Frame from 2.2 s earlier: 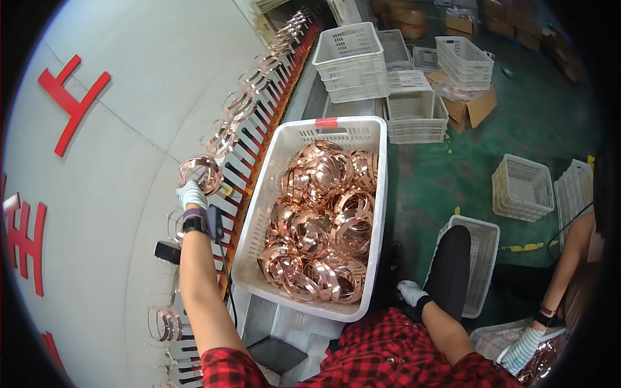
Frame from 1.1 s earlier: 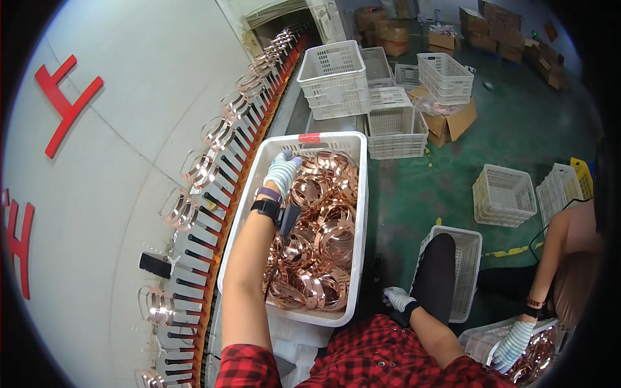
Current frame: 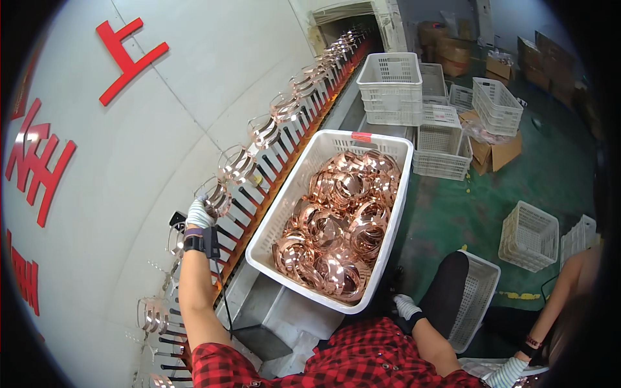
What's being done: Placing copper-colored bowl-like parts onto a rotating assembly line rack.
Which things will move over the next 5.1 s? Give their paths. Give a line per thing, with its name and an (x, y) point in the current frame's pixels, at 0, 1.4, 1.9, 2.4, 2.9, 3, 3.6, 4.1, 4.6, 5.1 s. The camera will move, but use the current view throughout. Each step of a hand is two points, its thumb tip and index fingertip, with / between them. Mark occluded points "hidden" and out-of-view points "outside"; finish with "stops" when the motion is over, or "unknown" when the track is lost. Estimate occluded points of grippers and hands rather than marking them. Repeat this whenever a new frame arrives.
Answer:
bunch of copper ring parts: (213, 198) (264, 130) (237, 135) (320, 129) (336, 153) (336, 153) hidden hidden hidden hidden
left hand: (197, 195)/(205, 194) (255, 124)/(261, 124) (236, 131)/(241, 131) (309, 112)/(315, 110) (298, 166)/(290, 155) (284, 173)/(274, 161) (287, 183)/(279, 175) (287, 184)/(280, 175) (287, 184)/(280, 175) (268, 189)/(259, 183)

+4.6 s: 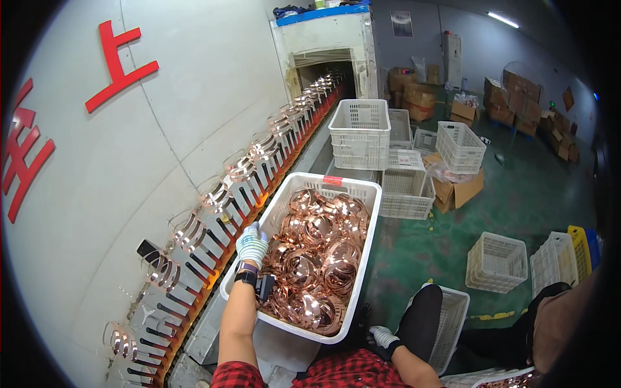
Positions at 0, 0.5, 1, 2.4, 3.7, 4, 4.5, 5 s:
bunch of copper ring parts: hidden hidden (160, 276) (213, 199) (228, 177) (232, 176) hidden hidden
left hand: (262, 233)/(255, 224) (244, 237)/(235, 232) (142, 277)/(159, 278) (194, 195)/(190, 185) (220, 169)/(228, 169) (226, 168)/(222, 155) (261, 233)/(261, 219) (274, 230)/(272, 223)

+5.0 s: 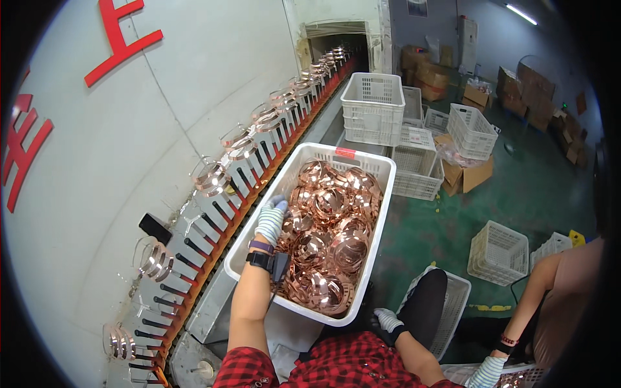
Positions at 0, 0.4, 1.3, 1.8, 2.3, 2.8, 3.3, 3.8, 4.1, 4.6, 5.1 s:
bunch of copper ring parts: hidden hidden hidden hidden (156, 257) (169, 236) (176, 228) (210, 184) (199, 194) (241, 175) (231, 166)
left hand: (286, 200)/(283, 193) (264, 198)/(259, 189) (277, 208)/(271, 198) (244, 210)/(237, 205) (135, 264)/(152, 264) (156, 233)/(140, 217) (170, 226)/(172, 226) (193, 183)/(189, 170) (194, 187)/(199, 186) (225, 160)/(220, 146) (225, 160)/(232, 164)

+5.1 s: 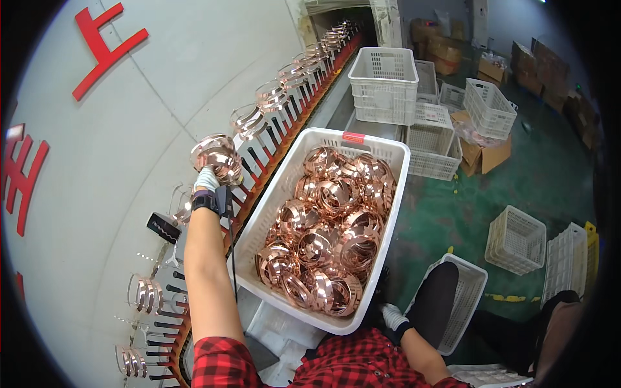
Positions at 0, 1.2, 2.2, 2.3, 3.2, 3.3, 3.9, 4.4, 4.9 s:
bunch of copper ring parts: (216, 160) (228, 141) hidden hidden hidden hidden hidden hidden hidden
bunch of copper ring parts: hidden hidden hidden hidden hidden hidden (175, 214) (165, 222) (225, 170)
left hand: (209, 155)/(218, 158) (219, 127)/(229, 128) (292, 204)/(290, 188) (268, 202)/(265, 189) (262, 202)/(253, 192) (260, 202)/(250, 191) (165, 233)/(186, 222) (156, 220)/(144, 203) (196, 167)/(207, 167)

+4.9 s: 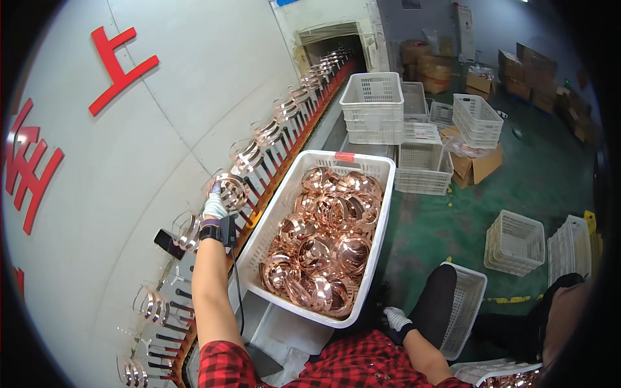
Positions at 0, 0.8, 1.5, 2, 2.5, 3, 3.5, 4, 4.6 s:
bunch of copper ring parts: (229, 192) (230, 176) (213, 184) (241, 154) (219, 170) (292, 176) (295, 195) stops
left hand: (203, 188)/(212, 190) (209, 174)/(212, 169) (201, 175)/(189, 161) (228, 153)/(232, 154) (216, 160)/(217, 162) (278, 162)/(284, 164) (252, 212)/(245, 205) (255, 217)/(251, 210) (256, 217)/(251, 211)
right hand: (378, 309)/(376, 308) (378, 312)/(375, 311) (378, 313)/(375, 314) (379, 316)/(376, 317) (376, 318)/(373, 320) (378, 315)/(375, 316) (380, 314)/(377, 313) stops

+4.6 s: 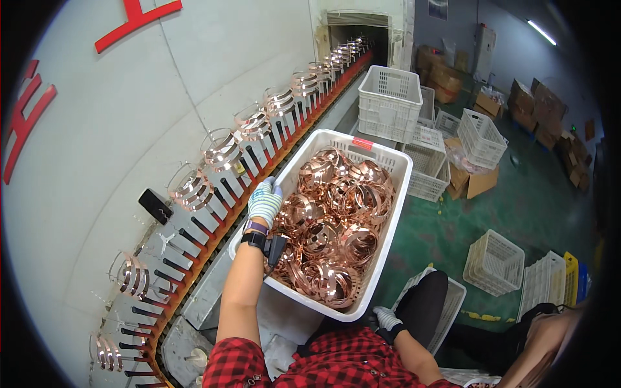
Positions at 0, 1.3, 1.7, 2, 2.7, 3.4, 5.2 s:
bunch of copper ring parts: hidden (170, 196) (203, 162) (207, 168) (248, 154) (227, 151) (286, 224)
left hand: (277, 186)/(271, 179) (164, 189)/(155, 176) (200, 157)/(208, 156) (197, 165)/(204, 165) (228, 140)/(229, 134) (201, 139)/(209, 139) (271, 208)/(270, 192)

